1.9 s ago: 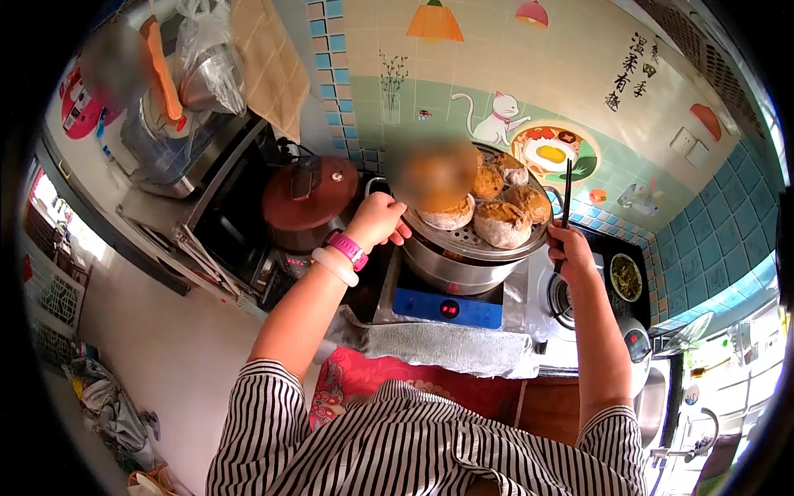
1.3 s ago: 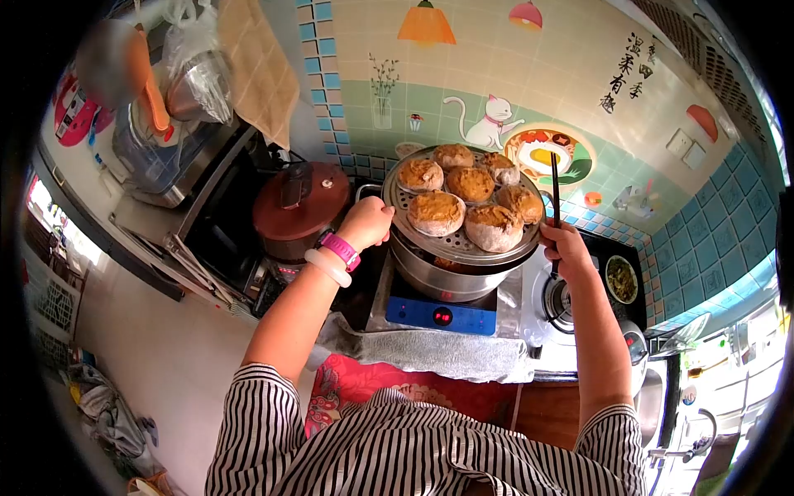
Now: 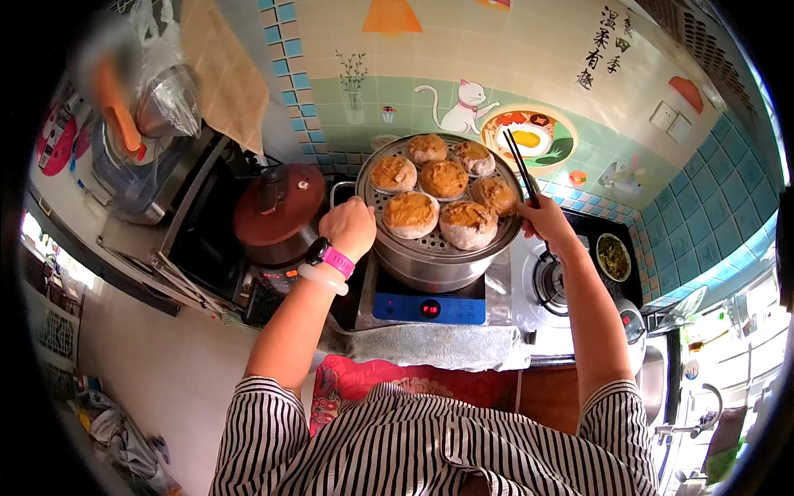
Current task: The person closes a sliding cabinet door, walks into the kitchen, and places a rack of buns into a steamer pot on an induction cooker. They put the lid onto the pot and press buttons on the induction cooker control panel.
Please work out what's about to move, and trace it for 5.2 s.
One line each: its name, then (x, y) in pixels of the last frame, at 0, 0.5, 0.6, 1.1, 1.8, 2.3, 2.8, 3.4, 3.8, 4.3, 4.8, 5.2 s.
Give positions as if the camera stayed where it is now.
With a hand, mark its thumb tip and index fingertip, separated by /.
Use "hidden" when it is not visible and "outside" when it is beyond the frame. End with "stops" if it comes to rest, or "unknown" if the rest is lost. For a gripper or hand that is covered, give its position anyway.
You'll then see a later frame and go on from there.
pair of dark chopsticks: (525, 177) (571, 215) (583, 245) (657, 330) (694, 229) (477, 73) (440, 92) (424, 107) (418, 111) (422, 115) (544, 328) (486, 400)
domed steel pot lid: (627, 335) (627, 335) (627, 335) (606, 342) (633, 275) (459, 182) (445, 190) (439, 190) (440, 186) (439, 186) (433, 207) (433, 207)
left hand: (367, 211)/(359, 215) (380, 227)/(368, 236) (392, 254)/(382, 261) (468, 333)/(461, 341) (393, 324)/(387, 335) (289, 331)/(287, 341) (268, 328)/(266, 337) (295, 294)/(292, 304) (307, 268)/(302, 278) (337, 190)/(340, 200) (342, 182)/(340, 181) (365, 328)/(370, 308)
right hand: (518, 205)/(524, 215) (556, 246)/(555, 244) (570, 279)/(567, 276) (639, 338)/(645, 347) (682, 260)/(678, 266) (478, 111)/(488, 133) (442, 122)/(457, 141) (439, 132)/(453, 134) (445, 134)/(450, 132) (451, 133)/(455, 122) (535, 354)/(529, 356) (492, 418)/(495, 425)

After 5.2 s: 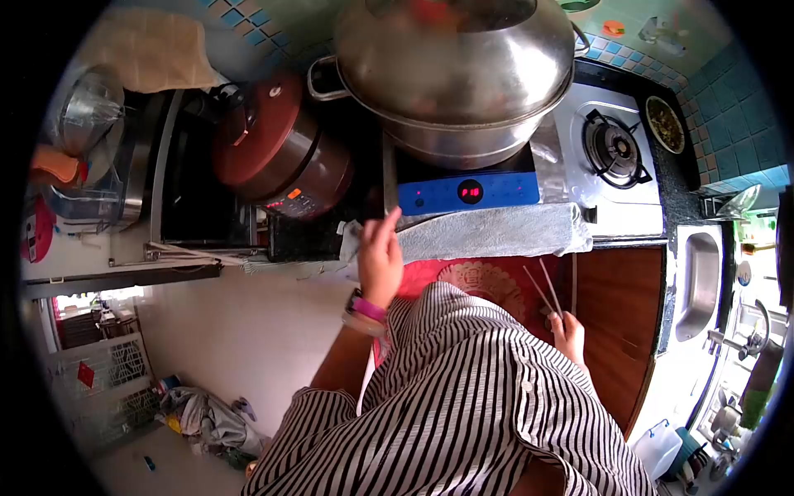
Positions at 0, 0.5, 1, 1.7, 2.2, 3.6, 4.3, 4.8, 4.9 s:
pair of dark chopsticks: (547, 293) (545, 304) (546, 314) (544, 315) (549, 316) (556, 321) stops
left hand: (394, 236)/(395, 210) (432, 250)/(433, 215) (425, 240)/(422, 205) (431, 233)/(410, 186) (490, 245)/(489, 194) (525, 236)/(513, 189) (524, 231)/(513, 190) stops
right hand: (555, 316)/(558, 322) (558, 322)/(559, 329) (558, 329)/(556, 341) (555, 333)/(552, 346) (559, 331)/(555, 342) (566, 338)/(562, 349) stops

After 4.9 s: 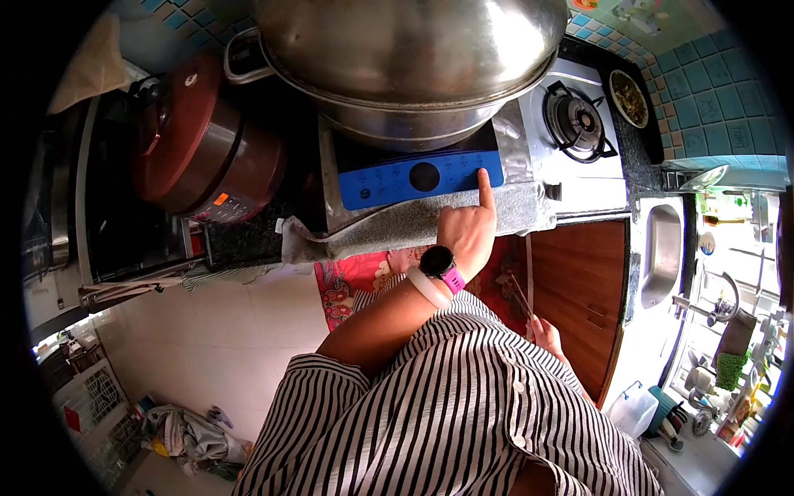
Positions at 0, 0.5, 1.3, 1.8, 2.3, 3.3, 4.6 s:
pair of dark chopsticks: (521, 300) (518, 298) (520, 299) (521, 301) (521, 299) (520, 303) (367, 263)
left hand: (484, 217)/(473, 170) (491, 227)/(476, 174) (477, 225)/(461, 178) (501, 272)/(506, 230) (474, 226)/(460, 179) (472, 219)/(458, 175) (368, 256)/(395, 263)
right hand: (534, 317)/(530, 327) (532, 316)/(527, 326) (533, 317)/(529, 327) (533, 316)/(529, 327) (533, 318)/(529, 328) (532, 320)/(529, 329) (442, 291)/(438, 282)

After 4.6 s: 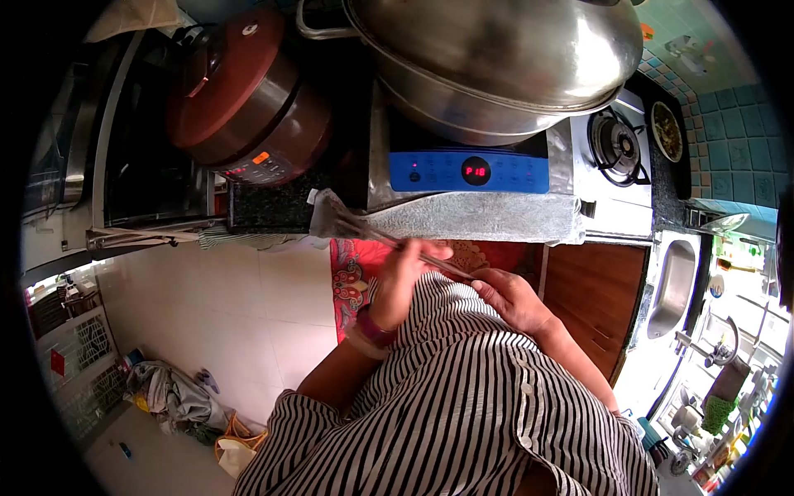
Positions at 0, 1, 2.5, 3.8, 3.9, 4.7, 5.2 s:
pair of dark chopsticks: (407, 248) (350, 176) stops
left hand: (410, 241)/(435, 253) (349, 196)/(346, 191) stops
right hand: (477, 287)/(472, 279) (434, 247)/(439, 192) (454, 230)/(463, 176) (465, 230)/(468, 177) (466, 228)/(467, 174) (449, 243)/(449, 186) (447, 230)/(440, 177)

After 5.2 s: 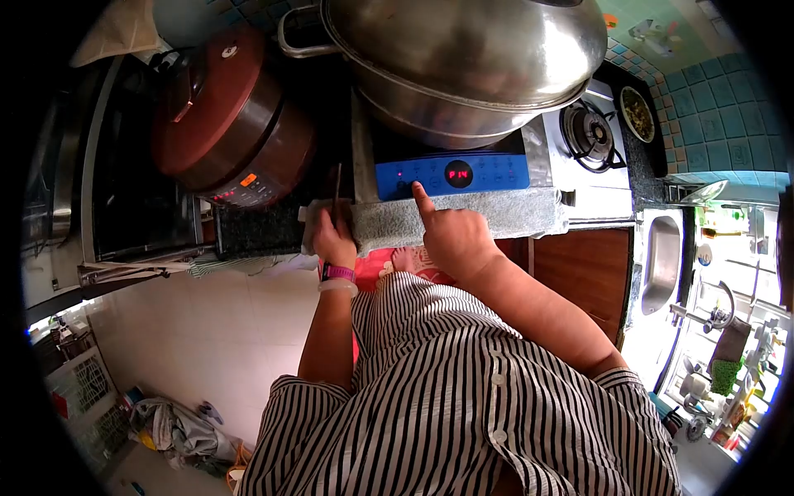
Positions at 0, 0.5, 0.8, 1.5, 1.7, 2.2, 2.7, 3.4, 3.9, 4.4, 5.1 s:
pair of dark chopsticks: (336, 196) (336, 197) (338, 196) (336, 197) (336, 197) (334, 198) (334, 197) (318, 252) (591, 352) (630, 379) (612, 433)
left hand: (338, 212)/(334, 207) (340, 211)/(334, 211) (338, 210)/(333, 206) (337, 211)/(333, 207) (337, 212)/(333, 208) (336, 212)/(332, 208) (336, 212)/(332, 210) (363, 258)/(367, 284) (606, 354)/(591, 365) (626, 402)/(620, 404) (660, 354)/(663, 347)
right hand: (437, 233)/(425, 183) (438, 236)/(425, 182) (435, 236)/(426, 186) (496, 223)/(492, 177) (499, 221)/(490, 180) (498, 222)/(489, 182) (497, 222)/(489, 184) (485, 313)/(485, 289) (583, 387)/(569, 375) (613, 412)/(608, 406) (611, 421)/(607, 413)

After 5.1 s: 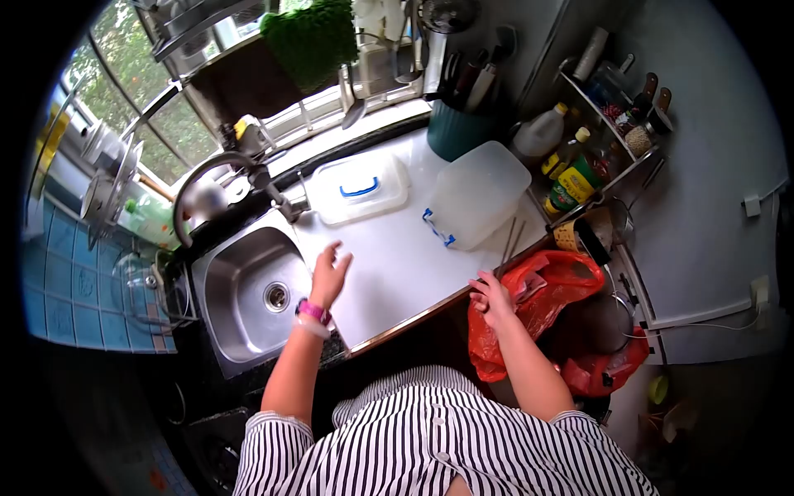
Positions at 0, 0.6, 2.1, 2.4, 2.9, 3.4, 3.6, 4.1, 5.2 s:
pair of dark chopsticks: (510, 243) (511, 219) hidden hidden hidden hidden hidden hidden hidden
clear plastic container lid with blue handle: (357, 187) (376, 199) (389, 198) (389, 198) (389, 198) (389, 198) hidden hidden hidden
left hand: (350, 257)/(340, 244) (383, 237)/(385, 222) (255, 402)/(258, 393) (265, 437)/(270, 430) (310, 453)/(310, 445) (363, 481)/(360, 476) (377, 495)/(374, 491) outside outside
right hand: (489, 270)/(479, 274) (489, 228)/(487, 229) unknown

